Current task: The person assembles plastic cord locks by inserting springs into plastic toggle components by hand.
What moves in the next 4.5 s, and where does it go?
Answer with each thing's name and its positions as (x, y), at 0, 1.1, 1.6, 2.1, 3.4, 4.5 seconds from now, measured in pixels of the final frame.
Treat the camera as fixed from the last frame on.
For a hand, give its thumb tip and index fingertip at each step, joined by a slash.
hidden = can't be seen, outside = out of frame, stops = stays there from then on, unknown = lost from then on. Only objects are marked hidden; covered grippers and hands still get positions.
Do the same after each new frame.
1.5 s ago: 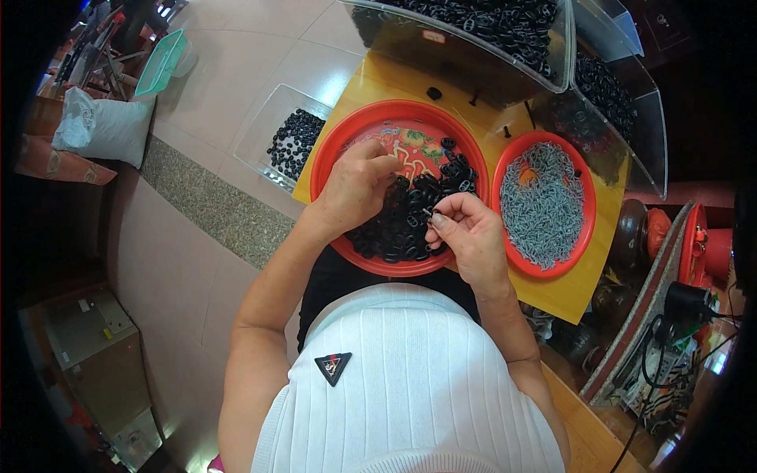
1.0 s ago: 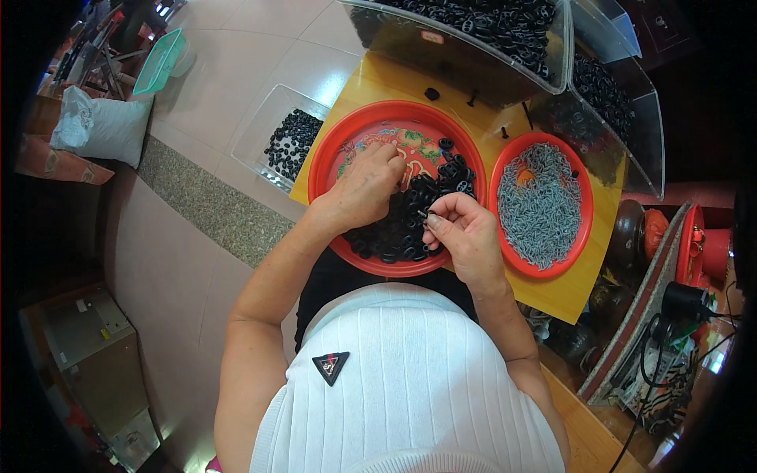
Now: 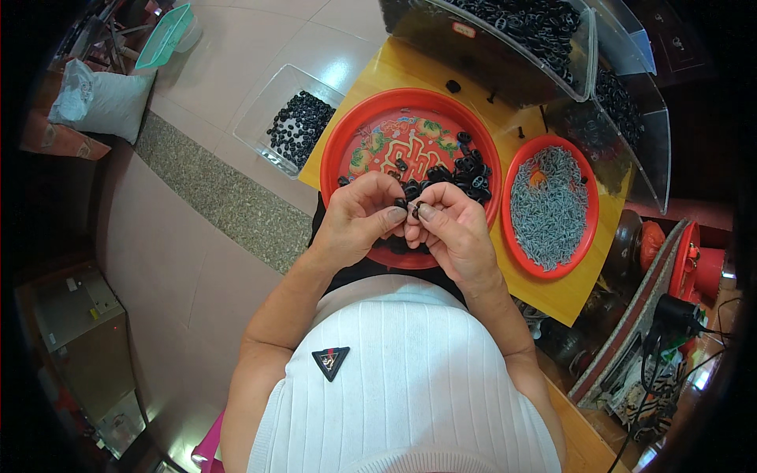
black cord lock housing: (400, 205) (399, 210) (402, 211) (404, 213) (415, 211) hidden
left hand: (401, 216)/(401, 195) (397, 224)/(404, 198) (403, 225)/(408, 199) (403, 225)/(408, 199) (412, 222)/(421, 200) (365, 227)/(376, 208)
right hand: (425, 207)/(418, 204) (419, 214)/(419, 210) (417, 213)/(418, 211) (417, 215)/(416, 209) (421, 212)/(421, 208) (451, 167)/(449, 157)

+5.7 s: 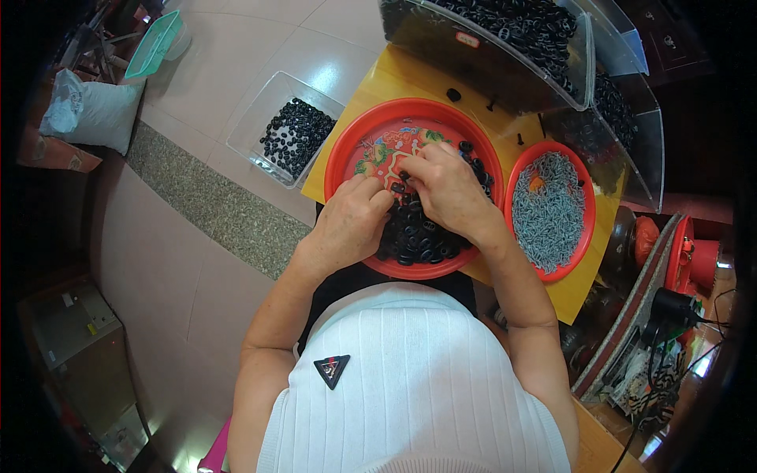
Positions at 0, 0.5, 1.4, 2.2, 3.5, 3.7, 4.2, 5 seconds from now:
black toggle plunger: (405, 176) (445, 175) (463, 212) (452, 223) (420, 209) (436, 210) (436, 226) (434, 219)
left hand: (381, 217)/(386, 204) (413, 207)/(416, 198) (388, 186)/(388, 181) (389, 190)/(395, 186) (414, 220)/(414, 208) (430, 231)/(437, 214) (372, 154)/(374, 149) (380, 179)/(386, 169)
right hand: (420, 179)/(415, 173) (451, 176)/(458, 174) (462, 210)/(459, 204) (455, 221)/(447, 221) (423, 213)/(418, 200) (443, 205)/(433, 206) (439, 217)/(432, 221) (435, 215)/(430, 214)

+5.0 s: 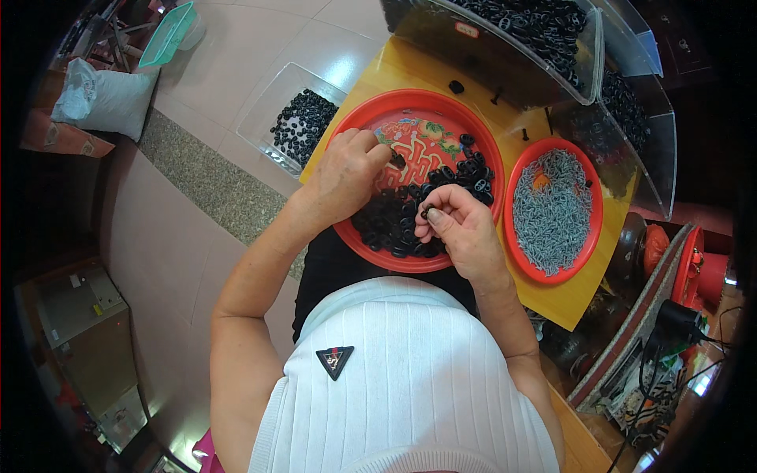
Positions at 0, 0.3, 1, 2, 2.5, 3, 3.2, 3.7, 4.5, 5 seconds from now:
black toggle plunger: (426, 213) (418, 201) (404, 198) (412, 206) (436, 208) (434, 217) (429, 209) (422, 203) (424, 218) (419, 220)
small metal spring: hidden (394, 173) (397, 194) (408, 204) (430, 204) (427, 216) (421, 209) (415, 202) (414, 219) hidden
black cord lock housing: (396, 160) (396, 160) (396, 160) (396, 160) (397, 160) (406, 191) (405, 201) (405, 211) (397, 216) (404, 222)
left hand: (377, 171)/(383, 161) (385, 177)/(384, 171) (386, 196)/(385, 172) (408, 211)/(405, 196) (385, 157)/(399, 144) (402, 200)/(403, 182) (408, 208)/(405, 192) (408, 221)/(406, 203) (397, 234)/(399, 201) (405, 239)/(406, 205)
right hand: (429, 209)/(425, 208) (424, 203)/(419, 195) (405, 206)/(410, 195) (416, 211)/(415, 208) (438, 208)/(440, 201) (439, 216)/(437, 205) (434, 211)/(429, 199) (429, 203)/(425, 194) (422, 222)/(422, 218) (417, 224)/(419, 220)

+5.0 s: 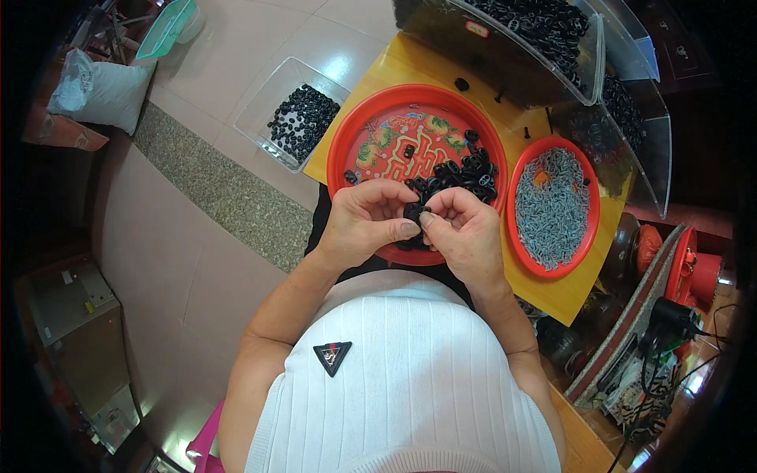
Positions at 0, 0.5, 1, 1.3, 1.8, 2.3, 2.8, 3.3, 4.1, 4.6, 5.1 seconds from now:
black toggle plunger: (408, 151) (408, 151) (408, 151) (408, 151) (408, 151) (408, 151) (410, 157) (433, 189) (427, 204) (411, 208) (408, 205)
small metal spring: hidden hidden hidden hidden hidden hidden hidden (396, 182) (395, 196) (399, 199) (401, 200)
left hand: (414, 230)/(414, 197) (408, 226)/(415, 202) (412, 232)/(424, 209) (415, 227)/(428, 208) (391, 209)/(392, 173) (357, 188)/(360, 170) (377, 158)/(385, 151) (390, 186)/(394, 179) (385, 196)/(389, 190) (389, 194)/(394, 189) (391, 196)/(397, 189)
right hand: (424, 215)/(426, 212) (431, 216)/(426, 206) (427, 223)/(424, 216) (424, 220)/(425, 214) (603, 153)/(597, 150) (428, 159)/(428, 144) (421, 157)/(416, 147) (436, 191)/(434, 181) (426, 213)/(426, 201) (413, 211)/(409, 199) (410, 211)/(408, 200)

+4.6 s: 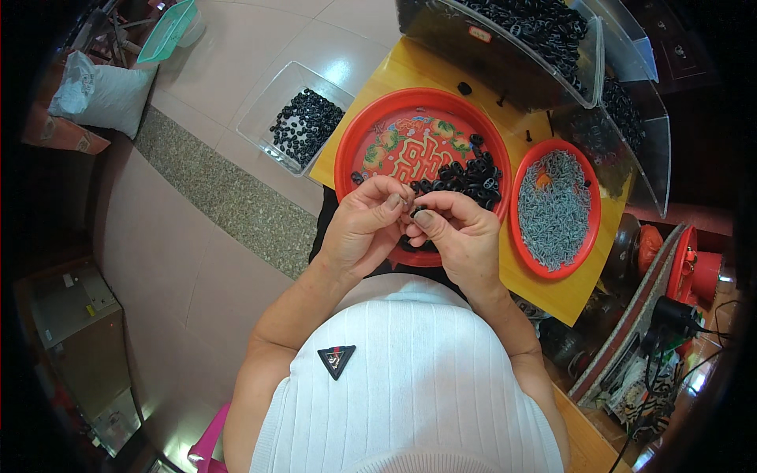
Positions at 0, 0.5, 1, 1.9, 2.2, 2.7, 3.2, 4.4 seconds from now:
black toggle plunger: (418, 210) (415, 207) (416, 204) (448, 206) (457, 207) (445, 208) (434, 207) (434, 213)
small metal spring: (406, 201) (408, 202) (410, 202) (438, 204) (447, 204) (435, 208) (427, 209) (425, 214)
black cord lock housing: hidden hidden hidden hidden (385, 191) (406, 201) (413, 204) (414, 210)
left hand: (395, 197)/(401, 191) (398, 199)/(403, 191) (399, 198)/(403, 191) (344, 173)/(358, 158) (373, 199)/(386, 184) (407, 212)/(412, 195) (405, 207)/(418, 187) (412, 225)/(419, 196)

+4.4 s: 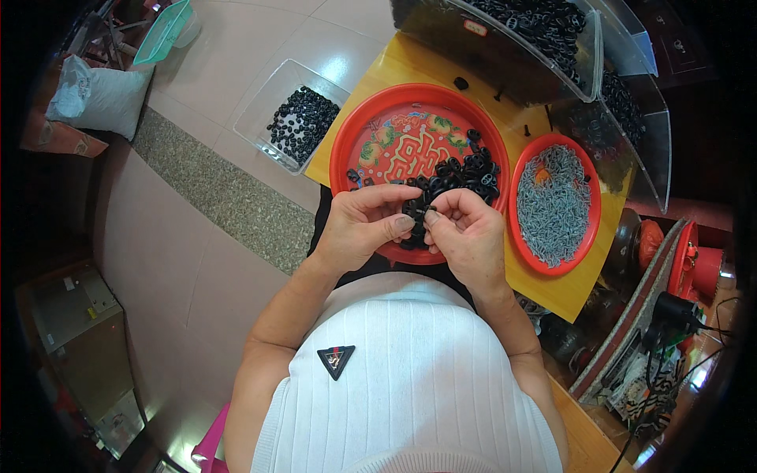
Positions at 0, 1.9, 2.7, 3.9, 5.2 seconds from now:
black toggle plunger: hidden hidden hidden (394, 181) (441, 177)
left hand: (408, 223)/(416, 194) (416, 223)/(423, 193) (355, 182)/(350, 154) (367, 136)/(372, 128) (396, 149)/(397, 137)
right hand: (428, 214)/(430, 211) (429, 212)/(424, 206) (642, 146)/(633, 141) (408, 181)/(403, 173) (442, 181)/(441, 169)

